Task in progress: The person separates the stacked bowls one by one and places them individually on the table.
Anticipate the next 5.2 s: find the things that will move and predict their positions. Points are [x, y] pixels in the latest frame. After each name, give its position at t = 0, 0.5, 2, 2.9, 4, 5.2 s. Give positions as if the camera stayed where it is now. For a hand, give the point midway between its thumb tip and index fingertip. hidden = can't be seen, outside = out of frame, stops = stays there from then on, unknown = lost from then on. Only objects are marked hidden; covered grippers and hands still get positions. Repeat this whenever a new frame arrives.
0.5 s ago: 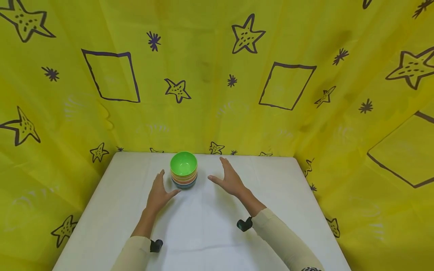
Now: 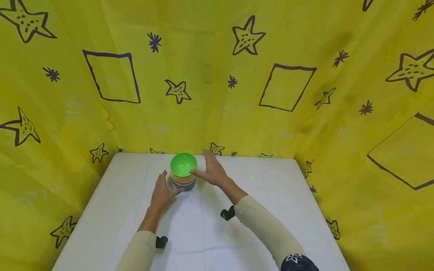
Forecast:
green bowl: [184, 165] [184, 165] [182, 165] [190, 152] [210, 169] [210, 175]
left hand: [176, 181] [181, 180] stops
right hand: [200, 160] [190, 166] [187, 167] [194, 154] [215, 172] [214, 179]

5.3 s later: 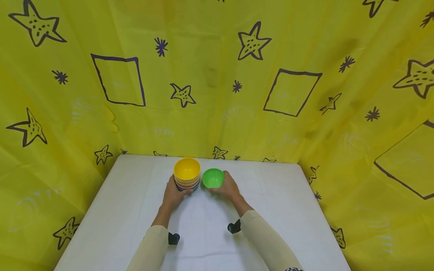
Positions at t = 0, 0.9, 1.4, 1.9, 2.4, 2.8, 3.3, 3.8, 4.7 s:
yellow bowl: [187, 169] [187, 169] [186, 169] [186, 169] [186, 166] [192, 159] [206, 159] [225, 165] [238, 178]
right hand: [217, 182] [196, 166] [190, 172] [190, 170] [190, 167] [196, 162] [213, 160] [229, 166] [242, 181]

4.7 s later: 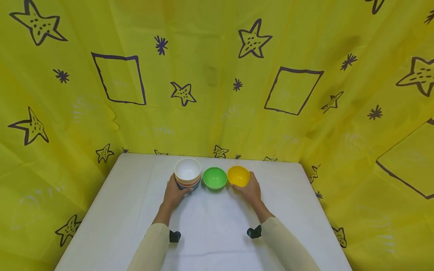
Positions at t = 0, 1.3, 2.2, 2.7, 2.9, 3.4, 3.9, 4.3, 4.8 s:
white bowl: [188, 169] [188, 169] [187, 169] [186, 169] [186, 169] [187, 166] [198, 161] [214, 161] [233, 164]
right hand: [243, 180] [239, 172] [193, 168] [192, 170] [191, 171] [191, 169] [202, 163] [218, 163] [238, 166]

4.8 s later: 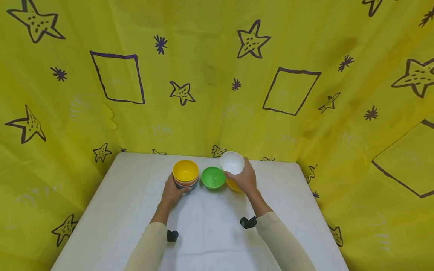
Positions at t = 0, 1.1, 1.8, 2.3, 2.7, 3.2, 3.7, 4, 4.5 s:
white bowl: [232, 163] [263, 177] [263, 181] stops
right hand: [237, 165] [268, 180] [268, 185] [268, 184] [269, 185] [267, 178] [241, 165] [221, 163] [197, 166]

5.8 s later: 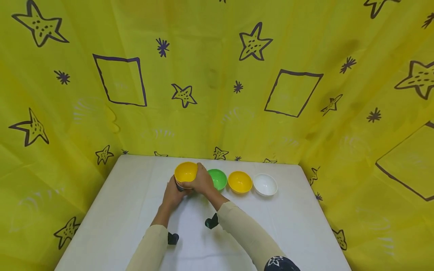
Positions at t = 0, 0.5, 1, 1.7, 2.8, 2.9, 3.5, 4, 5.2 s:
yellow bowl: [186, 172] [185, 173] [190, 196] [188, 210] [185, 215] stops
right hand: [190, 175] [189, 176] [192, 197] [192, 212] [191, 207] [192, 202] [193, 175] stops

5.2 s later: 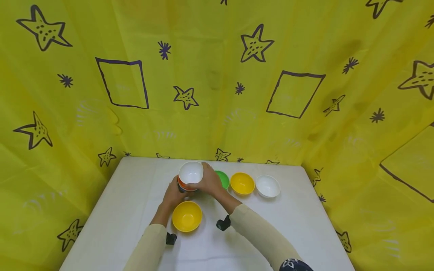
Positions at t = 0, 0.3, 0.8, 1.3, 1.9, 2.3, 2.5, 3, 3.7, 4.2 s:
white bowl: [191, 173] [198, 177] [215, 193] [220, 210] [218, 215] stops
right hand: [195, 175] [202, 179] [217, 194] [222, 213] [220, 218] [223, 216] [223, 216] [222, 198] [206, 174] [199, 174]

